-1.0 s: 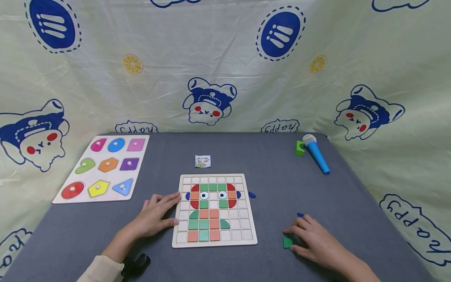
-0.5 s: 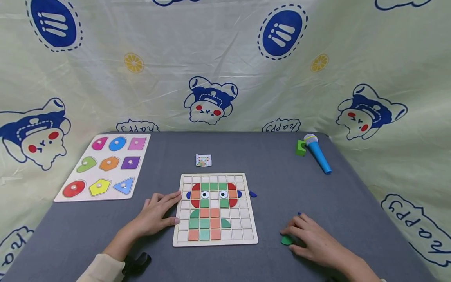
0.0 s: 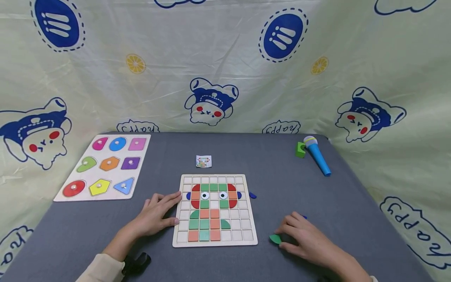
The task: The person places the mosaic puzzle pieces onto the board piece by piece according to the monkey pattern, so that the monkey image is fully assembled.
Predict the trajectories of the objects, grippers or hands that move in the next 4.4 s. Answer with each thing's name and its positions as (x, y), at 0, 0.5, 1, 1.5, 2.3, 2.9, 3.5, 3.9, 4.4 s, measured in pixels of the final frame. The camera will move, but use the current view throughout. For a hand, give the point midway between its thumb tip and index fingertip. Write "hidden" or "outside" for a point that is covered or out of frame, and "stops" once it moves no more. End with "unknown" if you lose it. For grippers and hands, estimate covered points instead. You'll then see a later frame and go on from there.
green quarter-circle tile: (276, 239) (219, 235) (186, 236) stops
right hand: (282, 238) (228, 235) (196, 235) (193, 236) (195, 233) (245, 216) (304, 222) (312, 224) (307, 216)

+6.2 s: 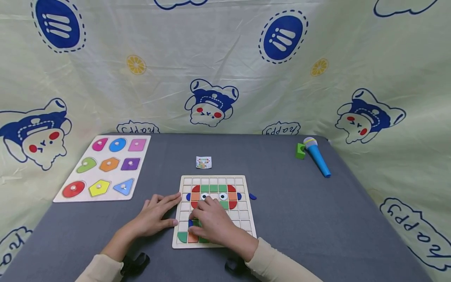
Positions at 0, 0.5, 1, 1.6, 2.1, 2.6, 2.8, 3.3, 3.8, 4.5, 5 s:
blue semicircle tile: (191, 223) (185, 224) (183, 226) stops
blue semicircle tile: (253, 197) (253, 197) (253, 197) (253, 197) (253, 197) (252, 196) (252, 196) (252, 196) (251, 190) stops
right hand: (198, 223) (192, 223) (194, 226) (192, 230) (198, 225) (237, 207) (251, 205) (260, 204) (260, 195) (257, 187) (257, 187)

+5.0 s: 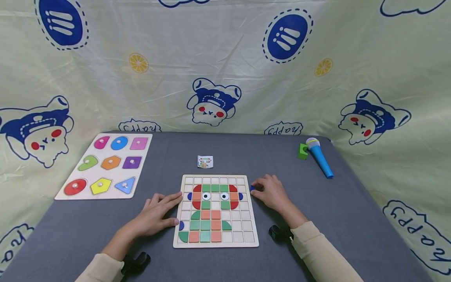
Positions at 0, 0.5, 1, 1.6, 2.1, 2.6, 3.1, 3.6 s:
blue semicircle tile: (252, 188) (246, 193) (222, 204) (194, 213) (187, 214) (186, 214) (185, 215) hidden
right hand: (259, 188) (253, 193) (229, 204) (202, 213) (195, 213) (194, 213) (197, 217) unknown

